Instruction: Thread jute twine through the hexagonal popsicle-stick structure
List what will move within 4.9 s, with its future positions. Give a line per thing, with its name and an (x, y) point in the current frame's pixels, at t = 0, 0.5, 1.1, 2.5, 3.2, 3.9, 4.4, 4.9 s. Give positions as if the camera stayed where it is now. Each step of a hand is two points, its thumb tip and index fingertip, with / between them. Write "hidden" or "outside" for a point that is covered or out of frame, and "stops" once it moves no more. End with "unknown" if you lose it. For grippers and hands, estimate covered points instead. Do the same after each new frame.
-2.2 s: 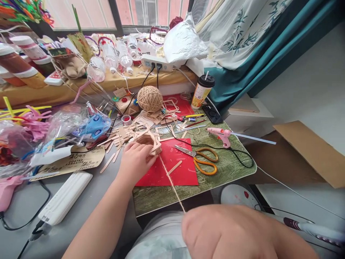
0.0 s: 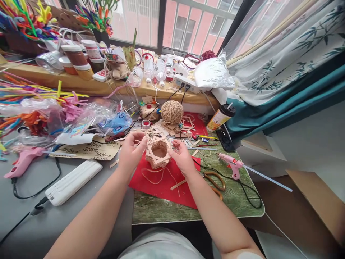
hexagonal popsicle-stick structure: (158, 153) (167, 161) (167, 157) (167, 156) (155, 145) (151, 145) (156, 148) hidden
length of jute twine: (156, 180) (151, 181) (155, 176) (167, 174) (159, 172) (191, 165) (240, 190) (187, 166)
left hand: (146, 139)/(145, 137) (161, 153)/(162, 150) (166, 166)/(160, 139) (163, 157)/(161, 140) (148, 137)/(154, 138) (145, 135)/(151, 133) (149, 139)/(156, 141) unknown
right hand: (168, 151)/(173, 141) (171, 152)/(173, 146) (176, 161)/(177, 153) (177, 160)/(180, 147) (168, 165)/(167, 163) (223, 155)/(222, 155) (287, 183)/(282, 182) (193, 168)/(191, 165)

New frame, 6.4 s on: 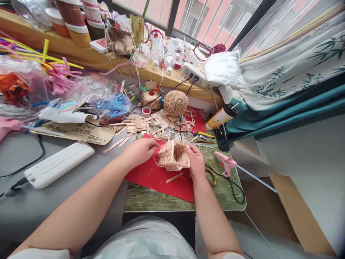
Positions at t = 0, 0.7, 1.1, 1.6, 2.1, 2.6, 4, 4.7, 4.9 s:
hexagonal popsicle-stick structure: (174, 155) (169, 154) (168, 154) (166, 153) (171, 153) (167, 149) (167, 152) stops
length of jute twine: (156, 160) (185, 176) (191, 186) (184, 188) (175, 168) (172, 165) (173, 172) (193, 186) (193, 185)
left hand: (156, 148)/(158, 148) (166, 166)/(174, 145) (163, 164)/(173, 148) (156, 159)/(170, 145) (165, 171)/(179, 156) (164, 164)/(172, 161) (168, 165)/(160, 165) (162, 163)/(166, 163) (162, 162)/(169, 158)
right hand: (187, 147)/(184, 145) (187, 152)/(183, 150) (188, 173)/(188, 171) (179, 165)/(174, 154) (179, 168)/(177, 169) (174, 168)/(174, 172) (176, 178)/(179, 182) (181, 148)/(176, 146) (182, 148)/(177, 146)

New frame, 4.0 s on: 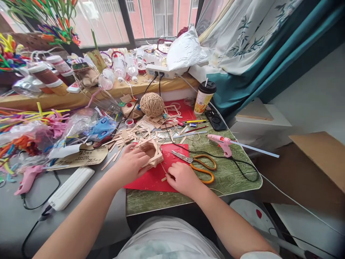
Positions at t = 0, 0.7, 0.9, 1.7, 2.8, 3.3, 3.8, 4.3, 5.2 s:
length of jute twine: (164, 170) (179, 178) (179, 178) (181, 179) (181, 178) (181, 179) (181, 177) stops
left hand: (150, 165)/(144, 167) (146, 165)/(150, 164) (145, 164)/(151, 159) (143, 164)/(150, 158) (142, 162)/(148, 160) (140, 161)/(146, 157) (137, 141)/(137, 141) (126, 138)/(124, 135) (125, 138)/(126, 138)
right hand: (168, 175)/(172, 178) (160, 145)/(156, 145) (161, 146)/(157, 145) (161, 148)/(159, 148) (164, 146)/(162, 148) (163, 149)/(161, 149) stops

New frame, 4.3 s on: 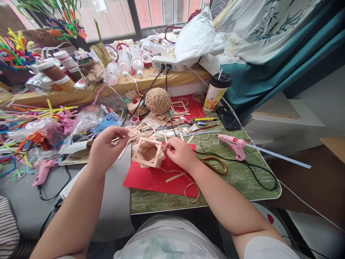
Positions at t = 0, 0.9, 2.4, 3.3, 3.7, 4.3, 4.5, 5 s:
hexagonal popsicle-stick structure: (149, 153) (149, 153) (148, 144) (150, 142) (151, 142) (150, 149) (151, 155) (149, 158)
length of jute twine: (186, 180) (186, 178) (179, 175) (178, 171) (178, 171) (179, 172) (177, 171) (176, 175)
left hand: (129, 138)/(128, 134) (129, 137)/(130, 137) (142, 155)/(139, 147) (144, 154)/(145, 151) (143, 155)/(144, 151) (142, 165)/(144, 159) (145, 170)/(146, 162) (147, 175)/(149, 166)
right hand: (170, 149)/(167, 150) (167, 150)/(166, 150) (170, 141)/(166, 140) (165, 147)/(166, 142) (166, 145)/(167, 141) (166, 147)/(166, 147) (166, 148)/(166, 152) (164, 153)/(164, 157)

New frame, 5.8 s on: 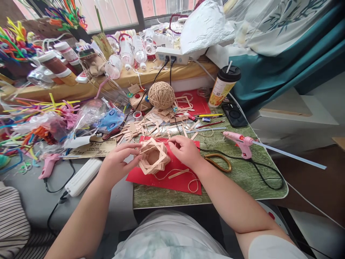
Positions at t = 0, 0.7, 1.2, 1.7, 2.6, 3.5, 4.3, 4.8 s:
hexagonal popsicle-stick structure: (153, 156) (156, 157) (158, 159) (158, 159) (159, 160) (156, 158) (161, 162) (164, 162)
length of jute twine: (177, 170) (177, 171) (144, 146) (148, 138) (146, 138) (186, 169) (206, 188) (209, 188)
left hand: (140, 157)/(140, 155) (143, 159)/(143, 159) (133, 153)/(134, 152) (138, 131)/(140, 130) (126, 119)/(130, 126) (154, 152)/(160, 144) (166, 180)/(172, 149) (164, 178)/(172, 147)
right hand: (170, 144)/(167, 146) (163, 153)/(161, 143) (165, 151)/(163, 143) (165, 152)/(162, 143) (166, 152)/(163, 143) (173, 141)/(172, 135) (165, 180)/(166, 180) (171, 178)/(171, 176)

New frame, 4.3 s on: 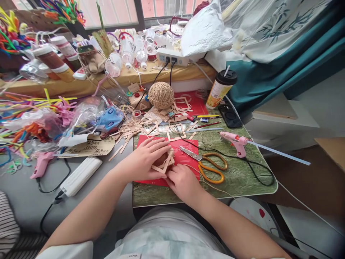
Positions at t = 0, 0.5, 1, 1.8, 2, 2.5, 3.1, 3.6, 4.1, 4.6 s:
length of jute twine: (205, 185) (207, 186) (202, 182) (194, 183) (194, 184) (200, 184) (200, 185) (200, 185) (205, 187) (161, 196)
left hand: (167, 178)/(173, 147) (165, 176)/(173, 145) (166, 174)/(172, 146) (167, 175)/(173, 148) (167, 176)/(172, 148) (167, 176)/(172, 149) (169, 174)/(173, 149) (169, 174)/(173, 149) (169, 173)/(174, 148) (164, 166)/(170, 148)
right hand: (165, 178)/(166, 179) (170, 176)/(171, 175) (170, 186)/(172, 189) (168, 198)/(169, 203) (166, 196)/(167, 200) (165, 193)/(169, 196) (168, 199)/(172, 203) (169, 202)/(175, 207) (172, 200)/(170, 203) (170, 225)/(159, 224)

